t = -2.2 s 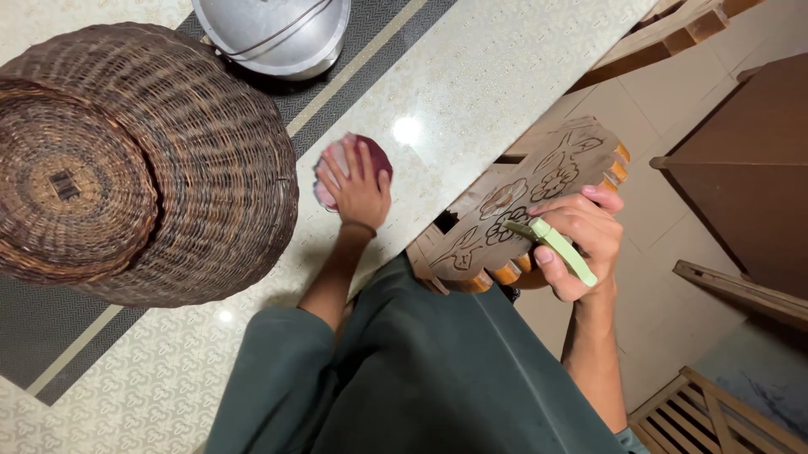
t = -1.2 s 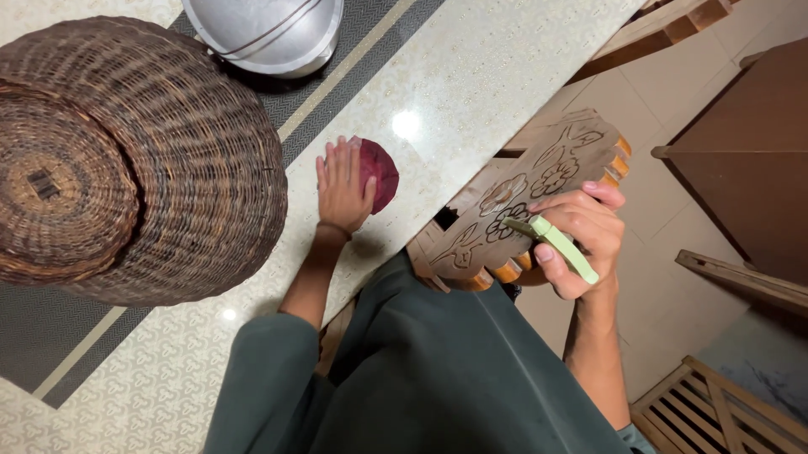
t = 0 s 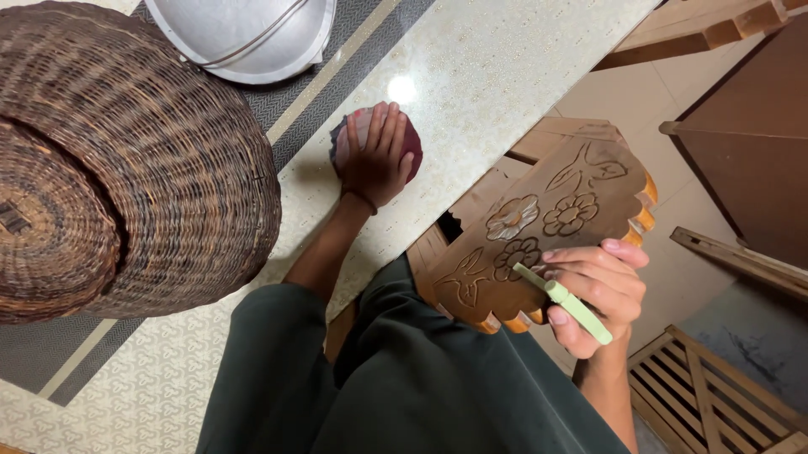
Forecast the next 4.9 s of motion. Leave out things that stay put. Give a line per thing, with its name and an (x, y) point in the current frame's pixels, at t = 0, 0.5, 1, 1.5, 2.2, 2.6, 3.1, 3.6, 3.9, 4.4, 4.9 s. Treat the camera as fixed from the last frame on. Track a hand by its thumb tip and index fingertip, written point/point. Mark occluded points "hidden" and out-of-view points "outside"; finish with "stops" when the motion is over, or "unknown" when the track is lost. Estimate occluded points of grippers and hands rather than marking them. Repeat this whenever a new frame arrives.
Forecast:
round maroon and pink cloth: (376, 144) (387, 115) (394, 76) (386, 34) (392, 113) (394, 149) (400, 117) (403, 91) (402, 128) (409, 194) (418, 198)
left hand: (409, 155)/(400, 113) (422, 126)/(410, 82) (430, 81)/(416, 36) (421, 32)/outside (428, 121)/(419, 79) (425, 159)/(421, 120) (433, 122)/(427, 81) (435, 96)/(429, 54) (434, 132)/(427, 91) (437, 208)/(443, 174) (448, 216)/(452, 181)

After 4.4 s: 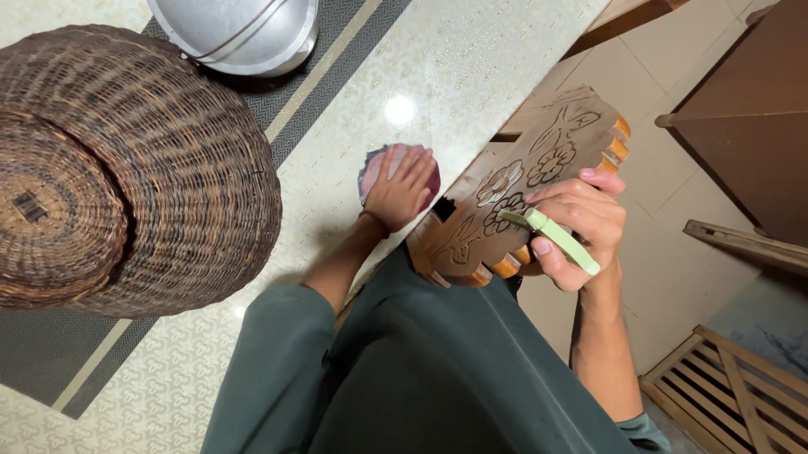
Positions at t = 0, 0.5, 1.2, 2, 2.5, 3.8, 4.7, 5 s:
round maroon and pink cloth: (399, 179) (407, 182) (413, 169) (427, 144) (420, 156) (424, 160) (445, 135) (450, 131)
left hand: (427, 191)/(430, 158) (438, 199)/(439, 163) (446, 189)/(445, 148) (458, 162)/(459, 123) (452, 177)/(447, 139) (446, 184)/(456, 154) (465, 165)/(480, 139) (468, 160)/(485, 134)

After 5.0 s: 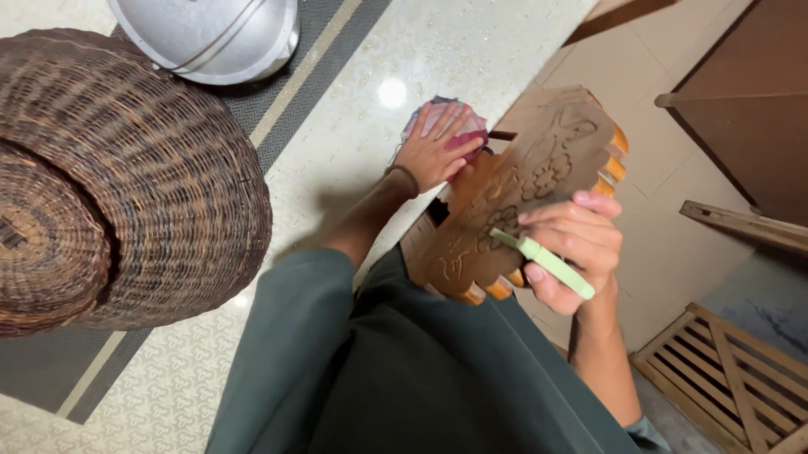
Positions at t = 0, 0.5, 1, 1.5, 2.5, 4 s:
round maroon and pink cloth: (444, 135) (416, 167) (373, 112) (340, 65) (375, 205) (305, 153)
orange spray bottle with green trigger head: (549, 267) (551, 272) (552, 274) (551, 269) (554, 272) (728, 135)
left hand: (464, 165)/(481, 138) (437, 190)/(448, 159) (400, 128)/(400, 93) (372, 77)/(360, 37) (402, 219)/(398, 188) (338, 159)/(314, 126)
right hand: (530, 260)/(531, 242) (532, 266)/(534, 246) (532, 266)/(534, 246) (530, 262)/(534, 246) (535, 266)/(538, 246) (701, 120)/(697, 137)

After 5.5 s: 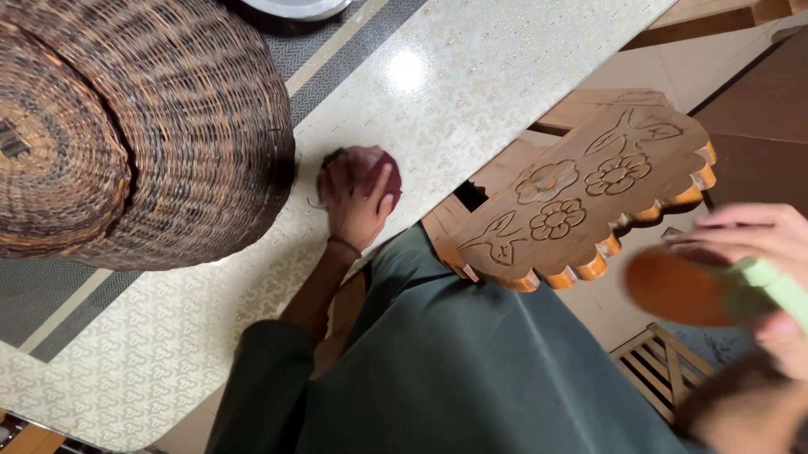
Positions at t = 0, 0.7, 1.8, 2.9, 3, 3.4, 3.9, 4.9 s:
round maroon and pink cloth: (360, 182) (383, 159) (384, 52) (335, 113) (332, 103) (332, 95) (346, 202) (354, 212)
orange spray bottle with green trigger head: (720, 288) (627, 250) stops
left hand: (391, 198)/(388, 165) (419, 178)/(413, 139) (417, 57)/(410, 14) (367, 117)/(341, 78) (363, 108)/(337, 67) (362, 104)/(337, 62) (372, 208)/(365, 179) (382, 232)/(389, 203)
right hand: (742, 320)/(677, 240) (628, 263)/(593, 199) (629, 264)/(587, 198) (621, 252)/(591, 194) (620, 250)/(592, 194) (617, 255)/(588, 196) stops

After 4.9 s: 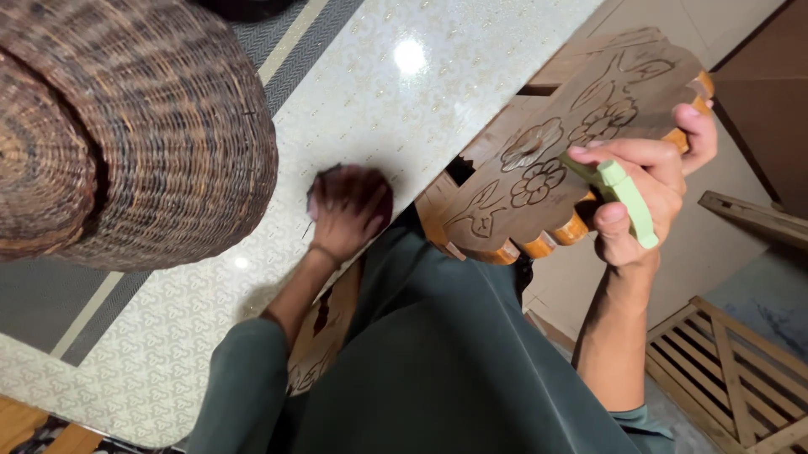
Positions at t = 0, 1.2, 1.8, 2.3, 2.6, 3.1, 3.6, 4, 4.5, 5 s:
round maroon and pink cloth: (350, 201) (395, 52) (426, 124) (407, 154) (429, 131) (457, 98) (383, 176) (367, 182) (381, 105) (392, 48)
orange spray bottle with green trigger head: (620, 206) (617, 209) (618, 208) (620, 208) (616, 210) (615, 208) (617, 208) (621, 212) (605, 213) (693, 231)
left hand: (380, 219)/(384, 188) (435, 59)/(412, 13) (453, 142)/(463, 108) (429, 176)/(443, 149) (452, 158)/(467, 129) (480, 129)/(498, 97) (409, 192)/(418, 165) (399, 202)/(396, 164) (419, 112)/(402, 70) (435, 53)/(411, 7)
right hand: (602, 210)/(575, 152) (606, 207)/(575, 157) (603, 207)/(574, 154) (606, 204)/(577, 157) (603, 206)/(575, 160) (601, 206)/(573, 160) (602, 206)/(575, 158) (605, 209)/(576, 161) (581, 221)/(576, 183) (671, 243)/(615, 182)

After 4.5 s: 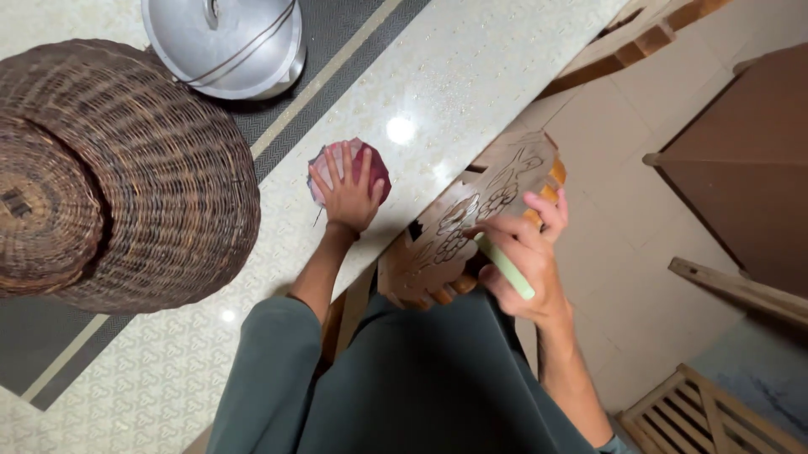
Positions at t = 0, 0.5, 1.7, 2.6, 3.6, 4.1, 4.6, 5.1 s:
round maroon and pink cloth: (348, 175) (359, 132) (349, 13) (348, 77) (358, 45) (395, 11) (401, 18) (364, 73)
orange spray bottle with green trigger head: (502, 266) (548, 280) (527, 250) (528, 242) (523, 239) (519, 237) (523, 232) (531, 238)
left hand: (381, 181)/(367, 148) (394, 137)/(374, 103) (381, 21)/outside (378, 75)/(354, 41) (391, 54)/(380, 16) (423, 23)/outside (427, 26)/outside (386, 76)/(381, 45)
right hand: (486, 272)/(479, 242) (528, 287)/(496, 241) (495, 240)/(493, 234) (536, 248)/(499, 224) (527, 244)/(496, 221) (502, 232)/(489, 222) (520, 240)/(492, 220) (521, 247)/(495, 218)

